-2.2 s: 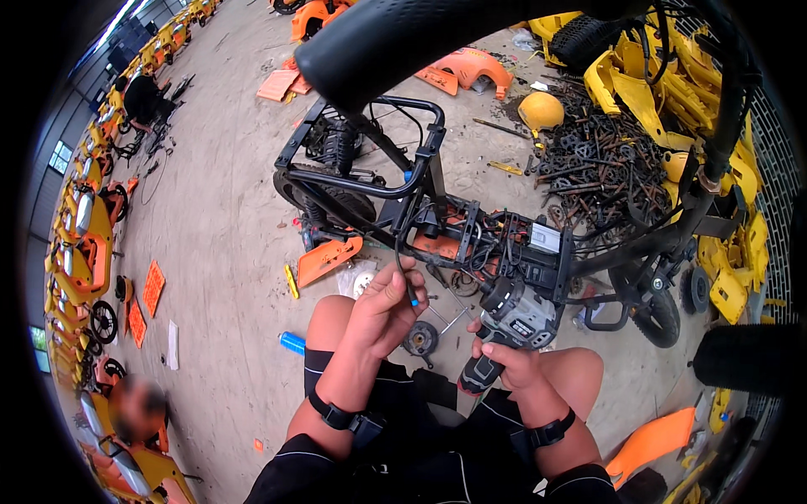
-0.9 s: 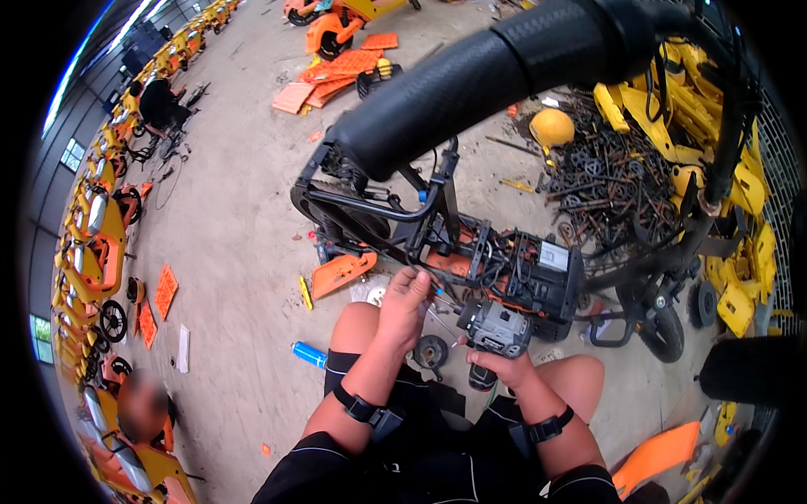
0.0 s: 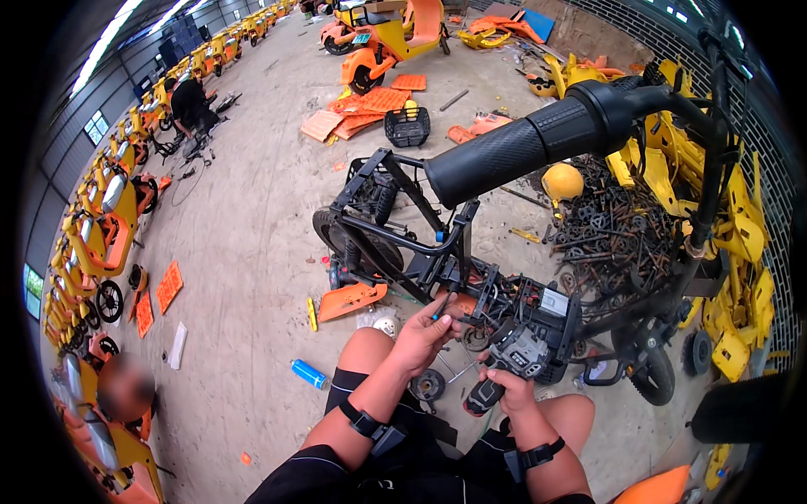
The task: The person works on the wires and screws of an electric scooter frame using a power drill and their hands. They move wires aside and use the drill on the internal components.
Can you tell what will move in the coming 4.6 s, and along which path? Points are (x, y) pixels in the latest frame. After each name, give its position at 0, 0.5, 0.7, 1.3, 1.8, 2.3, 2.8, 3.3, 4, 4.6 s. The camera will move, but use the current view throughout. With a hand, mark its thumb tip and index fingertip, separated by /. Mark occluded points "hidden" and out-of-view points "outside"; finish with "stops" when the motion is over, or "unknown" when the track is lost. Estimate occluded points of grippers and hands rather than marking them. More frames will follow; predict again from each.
grey cordless power drill: (511, 362) (513, 362) (519, 356) (572, 358) (556, 356) (556, 352) (533, 348) (521, 348) (511, 344) (505, 337)
left hand: (447, 314)/(453, 296) (433, 295)/(439, 286) (444, 312)/(444, 304) (429, 325)/(405, 332) (443, 328)/(425, 318) (430, 375)/(429, 373) (468, 344)/(478, 337) (438, 320)/(466, 310) (467, 344)/(462, 355) (484, 354)/(485, 340)
right hand: (491, 374)/(492, 347) (493, 374)/(494, 347) (500, 364)/(503, 340) (561, 357)/(567, 335) (545, 357)/(542, 343) (544, 354)/(542, 341) (523, 347)/(517, 339) (508, 352)/(509, 337) (494, 354)/(494, 338) (487, 347)/(490, 337)

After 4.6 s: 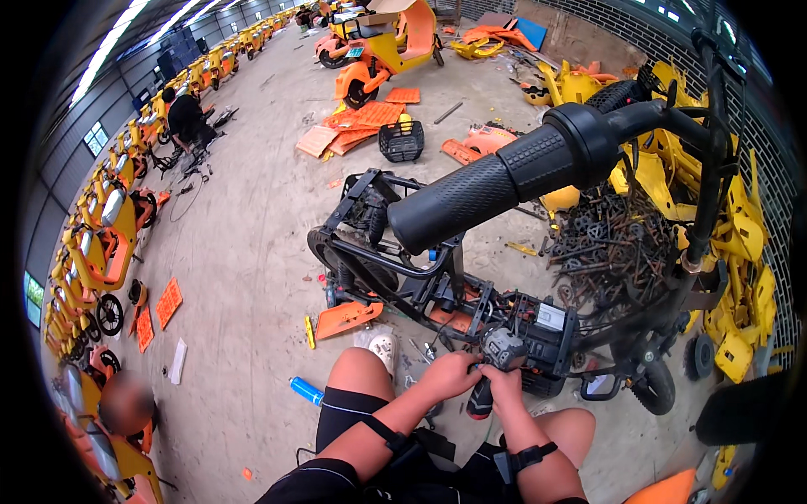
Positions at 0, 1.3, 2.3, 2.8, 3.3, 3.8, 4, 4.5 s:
grey cordless power drill: (499, 355) (497, 349) (504, 354) (512, 357) (502, 348) (493, 340) (482, 340) (488, 345)
left hand: (478, 373)/(479, 359) (476, 366)/(472, 352) (484, 374)/(478, 362) (489, 373)/(488, 359) (478, 370)/(477, 354) (467, 364)/(469, 344) (456, 365)/(462, 340) (443, 336)/(461, 339)
right hand: (482, 366)/(485, 356) (480, 360)/(483, 349) (486, 367)/(490, 355) (493, 368)/(496, 354) (481, 364)/(486, 349) (470, 359)/(477, 339) (461, 361)/(465, 342) (463, 351)/(474, 332)

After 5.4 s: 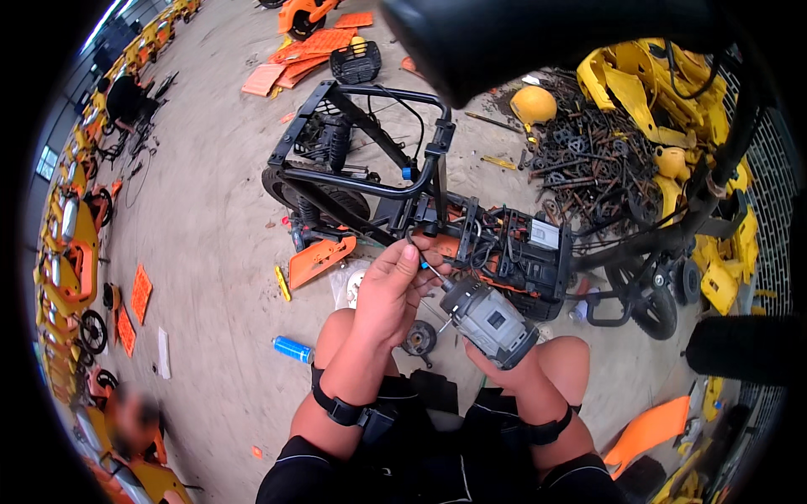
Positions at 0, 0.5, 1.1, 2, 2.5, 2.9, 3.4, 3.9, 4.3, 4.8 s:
grey cordless power drill: (489, 321) (492, 316) (497, 304) (491, 299) (484, 299) (485, 296) (488, 290) (488, 296) (478, 300) (488, 293)
black cable with blue connector: (416, 256) (428, 251) (426, 238) (422, 258) (427, 255) (428, 247) (433, 240) (423, 244) (421, 248) (434, 246)
left hand: (408, 247)/(427, 245) (424, 240)/(437, 240) (419, 226)/(431, 224) (422, 246)/(430, 253) (427, 247)/(432, 252) (427, 241)/(435, 240) (428, 233)/(437, 235) (415, 239)/(428, 239) (412, 241)/(425, 240) (433, 246)/(438, 237)
right hand: (464, 348)/(477, 301) (470, 338)/(480, 298) (475, 330)/(489, 281) (467, 318)/(470, 294) (462, 320)/(466, 297) (465, 317)/(470, 293) (465, 312)/(469, 288) (464, 317)/(467, 294) (455, 320)/(460, 296) (464, 318)/(468, 284)

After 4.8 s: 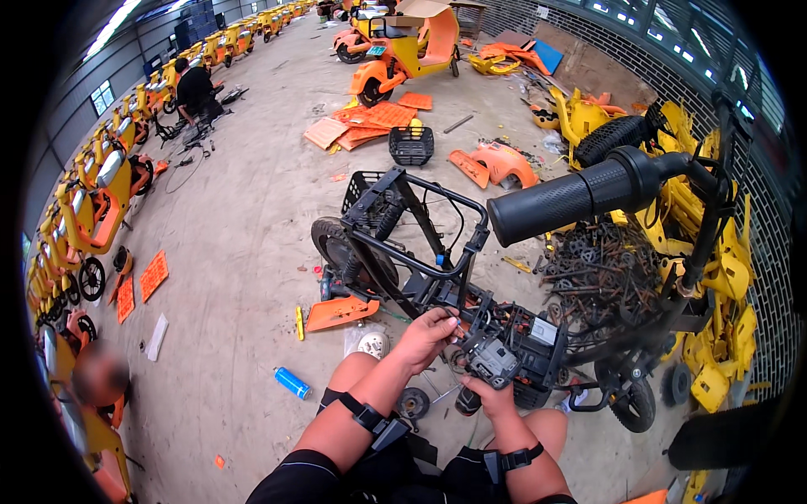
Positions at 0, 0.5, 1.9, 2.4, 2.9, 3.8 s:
left hand: (454, 318)/(458, 313) (461, 307)/(462, 304) (463, 323)/(463, 323) (468, 319)/(465, 320) (466, 312)/(460, 312) (447, 325)/(445, 327)

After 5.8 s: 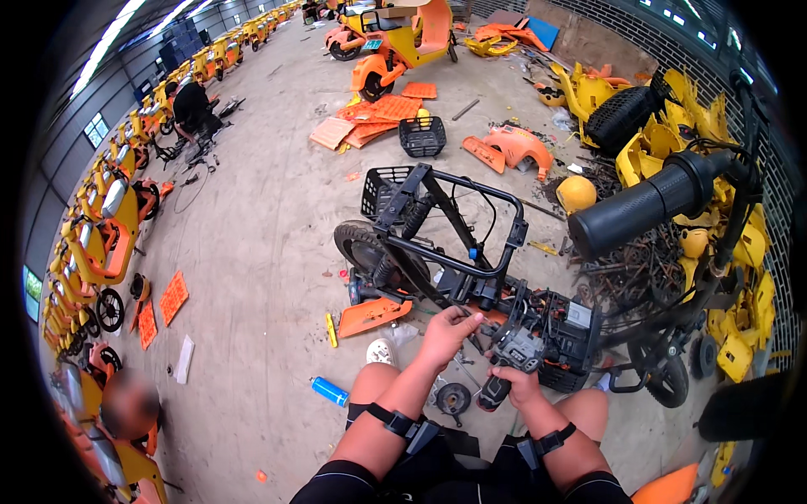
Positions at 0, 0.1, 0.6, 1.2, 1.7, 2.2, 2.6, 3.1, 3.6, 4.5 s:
grey cordless power drill: (514, 354) (514, 354) (509, 351) (513, 340) (511, 345) (505, 343) (512, 335) (512, 333) (477, 353) (500, 341)
black cable with blue connector: (474, 315) (471, 314) (466, 302) (459, 311) (458, 323) (453, 309) hidden hidden hidden hidden
left hand: (475, 314)/(472, 316) (475, 314)/(472, 315) (468, 301)/(473, 302) (469, 324)/(476, 309) (466, 335)/(475, 319) (458, 316)/(466, 313) (443, 375)/(446, 369) (443, 413)/(444, 414) (447, 381)/(446, 372) (436, 381)/(410, 305)
right hand: (492, 371)/(492, 345) (495, 369)/(496, 344) (491, 364)/(494, 339) (494, 352)/(497, 333) (492, 355)/(499, 335) (479, 361)/(491, 334) (487, 346)/(498, 320) (492, 352)/(493, 326) (467, 373)/(458, 352) (486, 358)/(485, 334)

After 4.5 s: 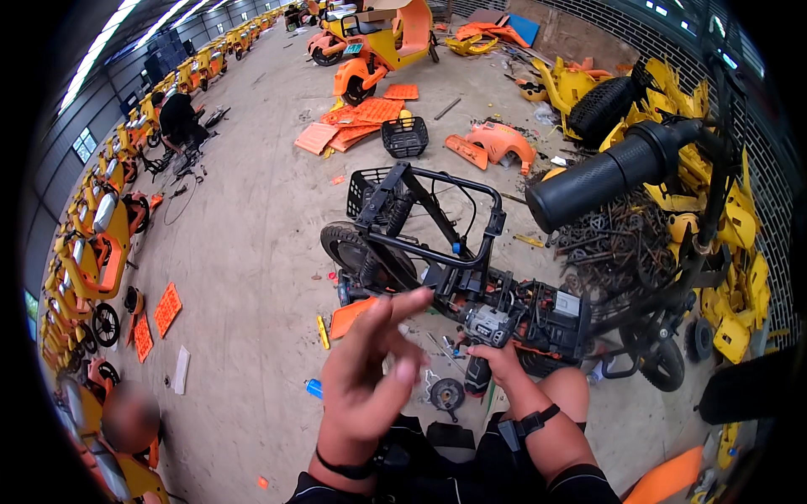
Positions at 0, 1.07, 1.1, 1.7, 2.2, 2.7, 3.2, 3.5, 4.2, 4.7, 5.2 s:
grey cordless power drill: (485, 331) (431, 311) (433, 312) (539, 316) (544, 343) (557, 339) (509, 341) (496, 323) (500, 319) (486, 312) (485, 315)
black cable with blue connector: hidden hidden hidden hidden hidden hidden (419, 314) (404, 307) (413, 300) (442, 317) (431, 311)
left hand: (411, 364)/(378, 287) (390, 307)/(441, 302) (391, 307)/(442, 302) (435, 318)/(428, 308) (452, 357)/(443, 360) (469, 347)/(472, 334) (433, 306)/(444, 302) (418, 297)/(416, 288) (413, 299)/(412, 290) (438, 325)/(443, 319) (438, 316)/(436, 308)
right hand: (472, 349)/(470, 325) (555, 282)/(562, 262) (537, 286)/(541, 270) (521, 325)/(519, 309) (536, 341)/(529, 332) (542, 343)/(535, 333) (492, 353)/(489, 346) (478, 344)/(475, 333) (482, 338)/(480, 325) (470, 332)/(465, 319) (468, 335)/(464, 321)

